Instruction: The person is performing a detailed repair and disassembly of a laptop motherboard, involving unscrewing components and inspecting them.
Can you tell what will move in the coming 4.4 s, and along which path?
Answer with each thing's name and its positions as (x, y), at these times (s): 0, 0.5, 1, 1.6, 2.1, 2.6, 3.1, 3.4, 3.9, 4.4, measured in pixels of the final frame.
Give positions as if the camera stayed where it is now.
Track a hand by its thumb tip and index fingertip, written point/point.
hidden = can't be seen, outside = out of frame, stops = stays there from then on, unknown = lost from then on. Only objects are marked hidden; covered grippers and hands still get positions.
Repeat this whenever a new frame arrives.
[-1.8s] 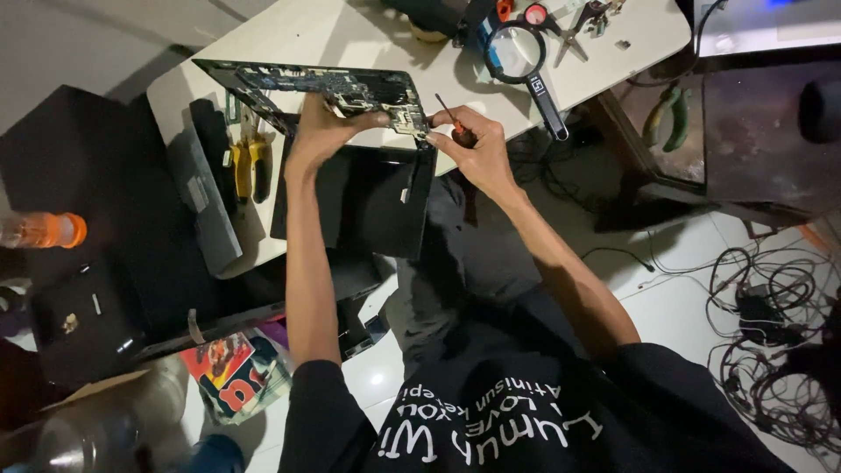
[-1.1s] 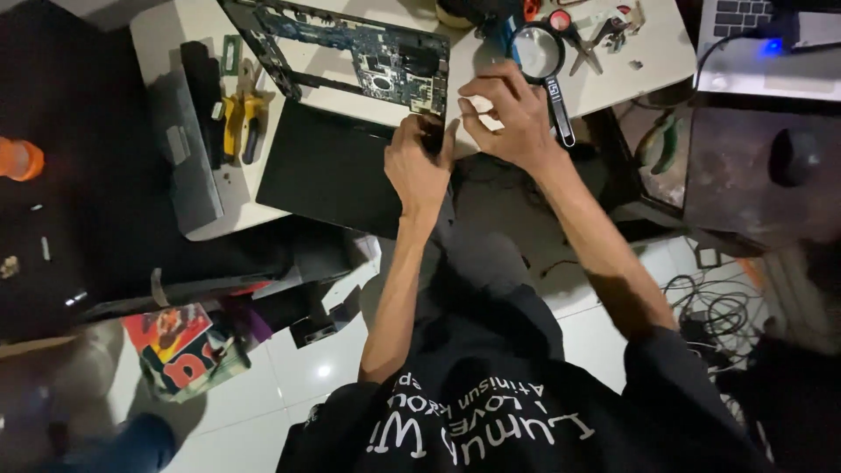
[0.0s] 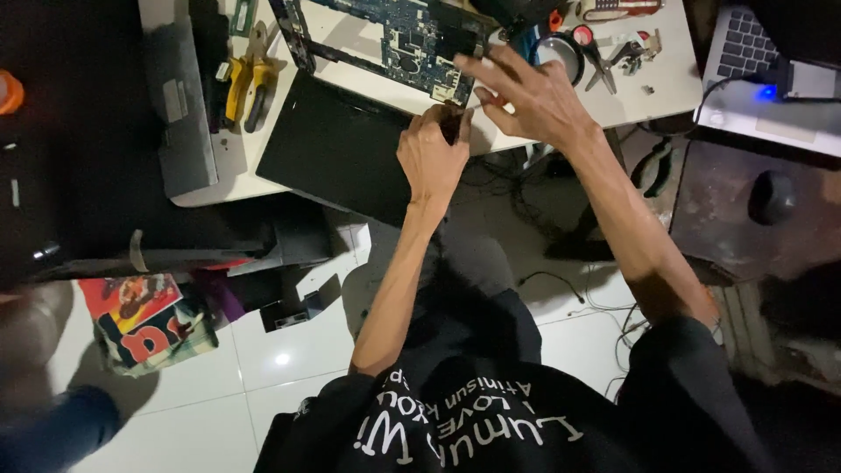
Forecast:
right hand: (489, 84)/(463, 61) (485, 85)/(467, 80) (485, 85)/(473, 83) (498, 118)/(490, 110) (501, 121)/(493, 113) (498, 122)/(494, 114) (492, 117)/(486, 112) (488, 115)/(480, 106) (480, 119)/(477, 104) (474, 116)/(477, 102)

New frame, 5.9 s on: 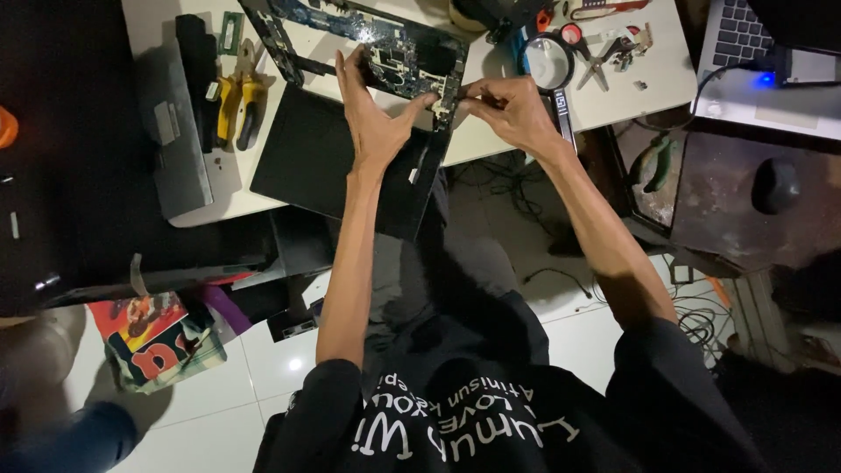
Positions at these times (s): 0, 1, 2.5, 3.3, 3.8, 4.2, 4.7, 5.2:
disassembled black laptop with exposed motherboard: (357, 118) (352, 117) (363, 117) (372, 119) (399, 113) (412, 106) (428, 105) (419, 107)
left hand: (436, 97)/(367, 48) (464, 116)/(364, 49) (445, 107)/(364, 50) (402, 82)/(377, 47) (402, 76)/(380, 45) (447, 51)/(451, 45) (478, 8)/outside (468, 18)/(477, 2)
right hand: (462, 106)/(462, 100) (460, 111)/(462, 108) (454, 114)/(462, 100) (459, 118)/(466, 112) (479, 79)/(485, 68) (491, 66)/(495, 46) (498, 59)/(500, 43) (491, 57)/(502, 49)

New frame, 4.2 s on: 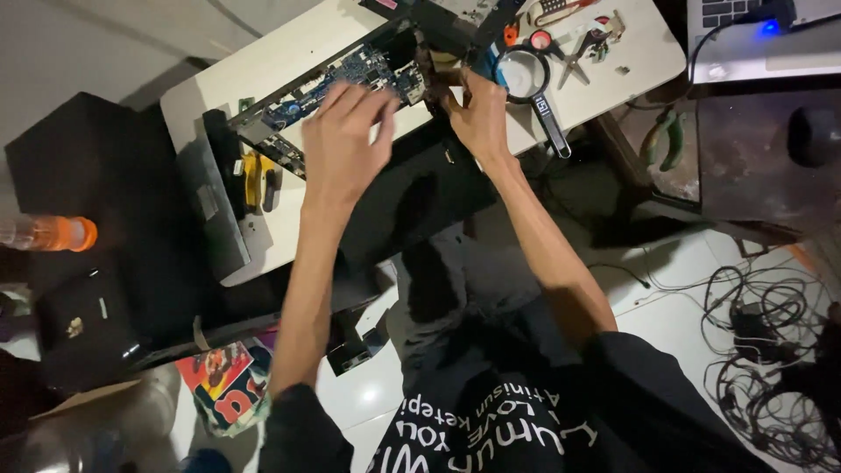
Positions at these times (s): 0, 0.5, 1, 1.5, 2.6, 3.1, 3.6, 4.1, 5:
disassembled black laptop with exposed motherboard: (388, 150) (400, 146) (399, 148) (400, 154) (417, 164) (397, 180) stops
left hand: (387, 103)/(388, 97) (432, 49)/(436, 34) (426, 59)/(431, 44) (428, 71)/(428, 61) (409, 152)/(413, 137) (383, 136)/(362, 129) (404, 118)/(372, 148) (409, 114)/(379, 162) (412, 120)/(376, 164)
right hand: (449, 97)/(448, 79) (453, 90)/(452, 75) (449, 89)/(457, 79) (447, 87)/(461, 74) (489, 120)/(477, 88) (462, 132)/(453, 102) (463, 142)/(455, 101) (450, 148)/(457, 105) (434, 133)/(449, 96)

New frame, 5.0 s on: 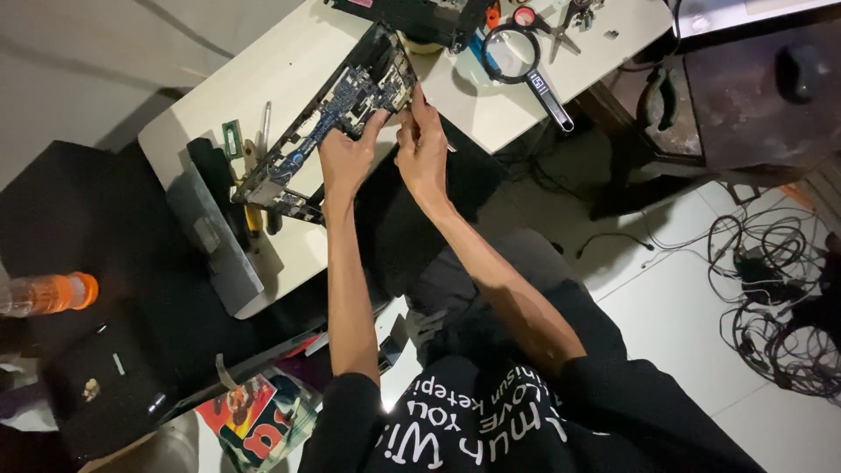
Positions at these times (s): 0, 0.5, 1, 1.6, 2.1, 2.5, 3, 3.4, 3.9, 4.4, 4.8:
left hand: (381, 113)/(352, 163) (380, 113)/(350, 158) (380, 113)/(349, 161) (379, 122)/(378, 143) (378, 120)/(381, 125) (376, 115)/(353, 155) (373, 115)/(368, 148) (374, 116)/(375, 135) (379, 112)/(367, 137) (384, 113)/(363, 120) (376, 121)/(374, 124)
right hand: (405, 124)/(414, 84) (425, 118)/(415, 89) (428, 117)/(413, 105) (429, 112)/(416, 100) (437, 107)/(419, 91) (440, 101)/(418, 95) (434, 120)/(417, 91) (420, 125)/(408, 91) (402, 121)/(409, 91) (417, 112)/(412, 92) (434, 111)/(419, 93)

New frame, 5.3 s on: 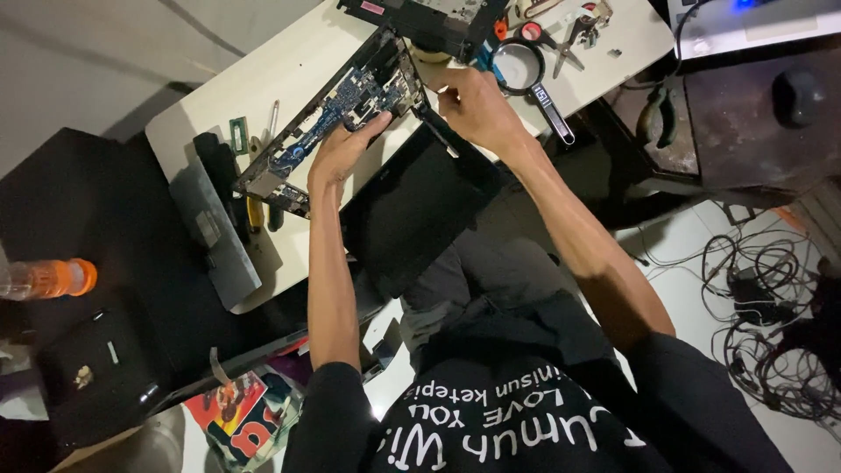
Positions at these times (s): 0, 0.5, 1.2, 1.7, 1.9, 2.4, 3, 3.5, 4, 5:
left hand: (390, 118)/(385, 119) (389, 117)/(377, 133) (388, 118)/(386, 123) (390, 121)/(372, 134) (389, 122)/(370, 138) (386, 118)/(366, 143) (388, 122)/(370, 137) (383, 121)/(380, 130) (384, 117)/(364, 138) (386, 121)/(371, 139)
right hand: (452, 104)/(435, 94) (455, 95)/(435, 85) (454, 105)/(434, 91) (454, 91)/(436, 87) (451, 97)/(434, 90) (445, 109)/(428, 91) (450, 93)/(432, 90) (440, 117)/(429, 93) (428, 122)/(419, 92) (443, 86)/(426, 87)

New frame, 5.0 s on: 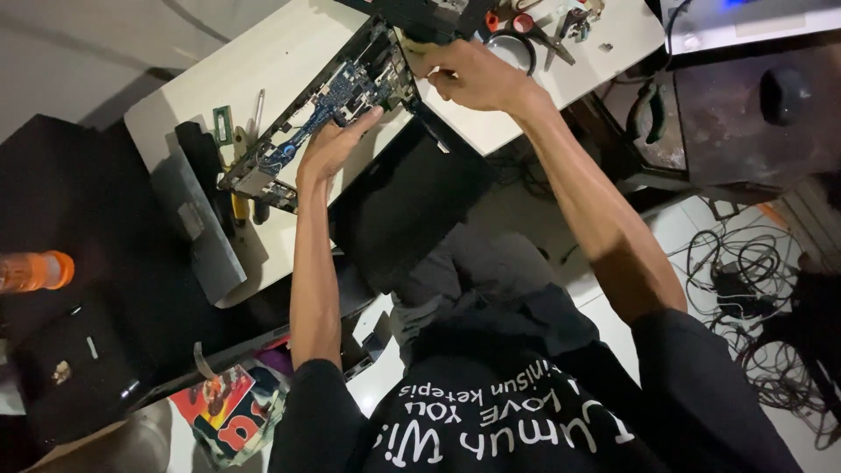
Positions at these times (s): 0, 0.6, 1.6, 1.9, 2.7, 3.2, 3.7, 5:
small screwdriver with orange and black handle: (434, 72) (440, 73) hidden hidden hidden (445, 94) (460, 93) (484, 154)
left hand: (382, 113)/(366, 131) (383, 113)/(377, 138) (380, 113)/(364, 130) (379, 114)/(373, 132) (385, 114)/(360, 139) (383, 112)/(349, 143) (399, 112)/(365, 149) (446, 180)/(408, 144)
right hand: (440, 78)/(423, 79) (439, 79)/(427, 80) (436, 117)/(421, 88) (433, 117)/(417, 86) (435, 112)/(420, 83) (426, 93)/(424, 75) (447, 109)/(449, 90) (453, 167)/(464, 153)

